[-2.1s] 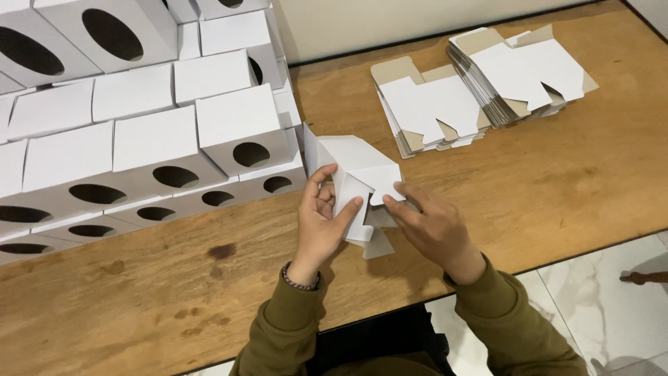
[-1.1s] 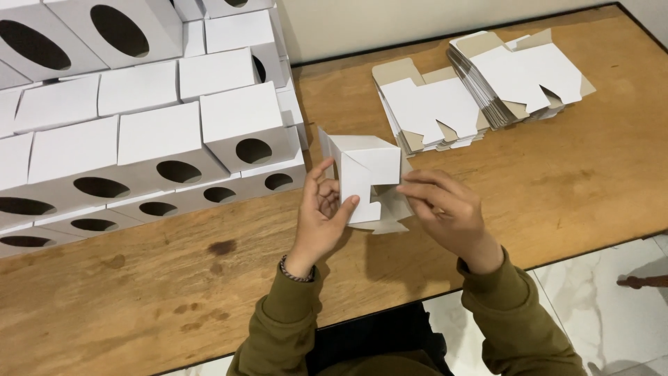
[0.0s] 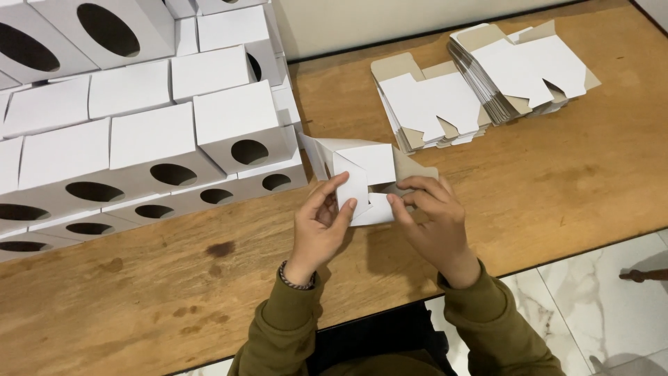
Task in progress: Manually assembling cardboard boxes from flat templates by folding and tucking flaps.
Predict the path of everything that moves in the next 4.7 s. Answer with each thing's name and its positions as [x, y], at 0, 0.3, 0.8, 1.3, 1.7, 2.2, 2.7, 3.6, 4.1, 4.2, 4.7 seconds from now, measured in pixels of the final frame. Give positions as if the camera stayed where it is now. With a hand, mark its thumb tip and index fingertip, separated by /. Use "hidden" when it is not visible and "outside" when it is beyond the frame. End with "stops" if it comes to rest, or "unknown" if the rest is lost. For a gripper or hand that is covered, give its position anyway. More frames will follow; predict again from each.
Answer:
white cardboard box with oval window: [363, 181] [363, 178] [364, 181] [367, 183] [365, 183] [366, 185] [362, 186] [371, 185] [361, 177] [361, 171] [391, 138]
left hand: [354, 202]/[346, 173] [356, 202]/[346, 175] [357, 202]/[324, 164] [354, 199]/[329, 169] [353, 197]/[329, 165] [355, 199]/[334, 166] [353, 199]/[330, 165] [361, 203]/[339, 173] [351, 197]/[324, 167] [352, 200]/[326, 172] [344, 211]/[347, 184]
right hand: [390, 193]/[401, 209] [384, 189]/[396, 195] [386, 206]/[399, 190] [387, 207]/[389, 182] [374, 197]/[386, 182] [373, 197]/[387, 180] [372, 199]/[379, 179] [393, 174]/[400, 171] [389, 188]/[397, 179] [406, 179]/[394, 170] [412, 187]/[426, 133]

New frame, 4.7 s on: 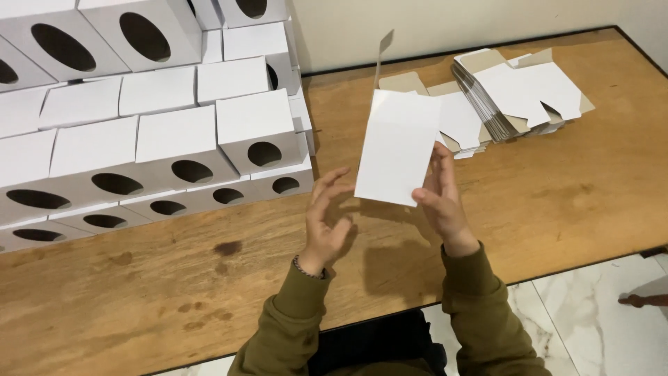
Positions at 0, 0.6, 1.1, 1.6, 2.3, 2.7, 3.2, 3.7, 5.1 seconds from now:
white cardboard box with oval window: [397, 146] [369, 168] [373, 186] [371, 191] [374, 188] [375, 187] [369, 193] [382, 191] [350, 185]
left hand: [350, 213]/[355, 187] [350, 218]/[325, 158] [349, 232]/[330, 168] [347, 231]/[332, 169] [349, 236]/[335, 173] [328, 188]/[343, 171] [347, 181]/[342, 164] [367, 204]/[349, 166] [345, 219]/[315, 161]
right hand: [416, 192]/[429, 144] [380, 213]/[414, 174] [419, 175]/[412, 197] [399, 175]/[405, 197] [412, 156]/[406, 172] [410, 149]/[398, 158] [401, 164]/[393, 175] [413, 160]/[405, 170] [376, 199]/[377, 191]

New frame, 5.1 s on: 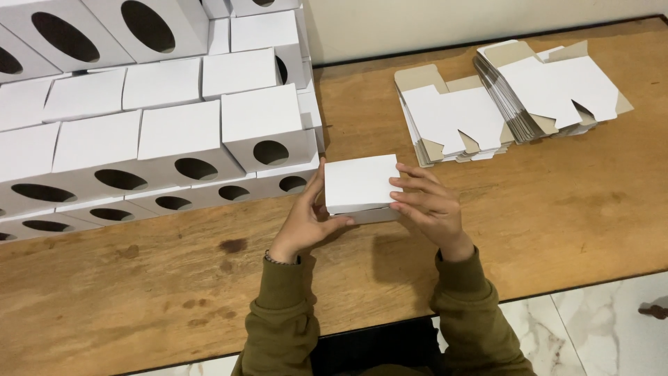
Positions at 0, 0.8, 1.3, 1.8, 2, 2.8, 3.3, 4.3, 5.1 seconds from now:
white cardboard box with oval window: [362, 188] [367, 193] [365, 194] [371, 187] [373, 182] [398, 204] [312, 33] outside outside
left hand: [355, 224]/[326, 161] [358, 224]/[337, 158] [355, 226]/[338, 162] [358, 218]/[348, 201] [362, 215]/[349, 193] [372, 194]/[363, 155] [284, 59]/[258, 26] [202, 22]/[193, 20] [446, 118]/[448, 106]
right hand: [389, 205]/[391, 197] [355, 224]/[353, 216] [355, 223]/[354, 219] [375, 209]/[380, 201] [380, 204]/[386, 193] [425, 232]/[441, 182] [348, 79]/[370, 34] [267, 19]/outside [460, 131]/[463, 114]

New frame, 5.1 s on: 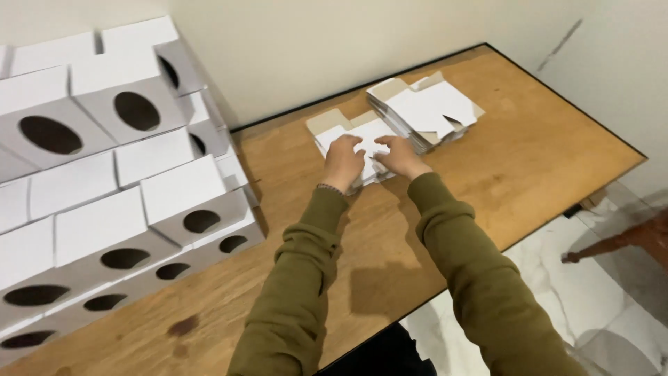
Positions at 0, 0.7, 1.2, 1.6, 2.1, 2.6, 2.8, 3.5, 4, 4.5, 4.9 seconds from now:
white cardboard box with oval window: [357, 144] [372, 142] [369, 144] [371, 123] [260, 160] [301, 177] [318, 188] [329, 205] [344, 188] [353, 207] [335, 226]
left hand: [362, 149]/[361, 138] [378, 180]/[369, 167] [374, 185]/[367, 170] [365, 163]/[328, 132] [275, 219]/[252, 183] [321, 269]/[286, 184] [334, 260]/[301, 185] [308, 218]/[305, 180] [310, 217]/[311, 172] [348, 240]/[338, 190] [307, 213]/[328, 197]
right hand: [378, 156]/[377, 141] [399, 166]/[399, 162] [401, 176]/[402, 168] [418, 153]/[409, 145] [335, 183]/[308, 201] [368, 195]/[334, 190] [341, 200]/[341, 190] [353, 185]/[350, 179] [375, 182]/[375, 188] [370, 190]/[374, 204] [363, 201]/[355, 177]

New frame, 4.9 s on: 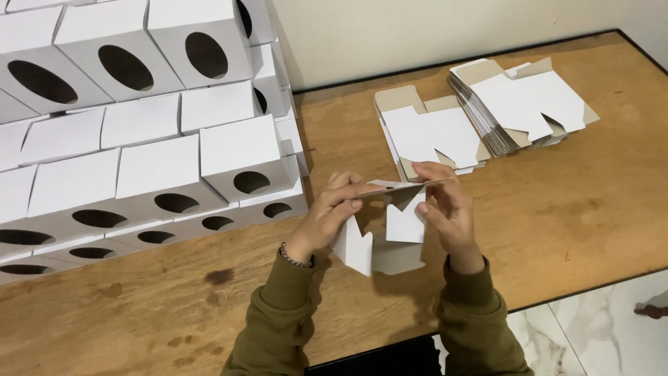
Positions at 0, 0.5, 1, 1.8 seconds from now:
white cardboard box with oval window: [384, 221] [394, 202] [389, 209] [384, 207]
left hand: [356, 200]/[382, 186] [354, 191]/[370, 189] [351, 188]/[355, 204] [350, 181]/[342, 213]
right hand: [421, 200]/[416, 170] [440, 178]/[427, 190] [425, 188]/[417, 194] [408, 195]/[402, 189]

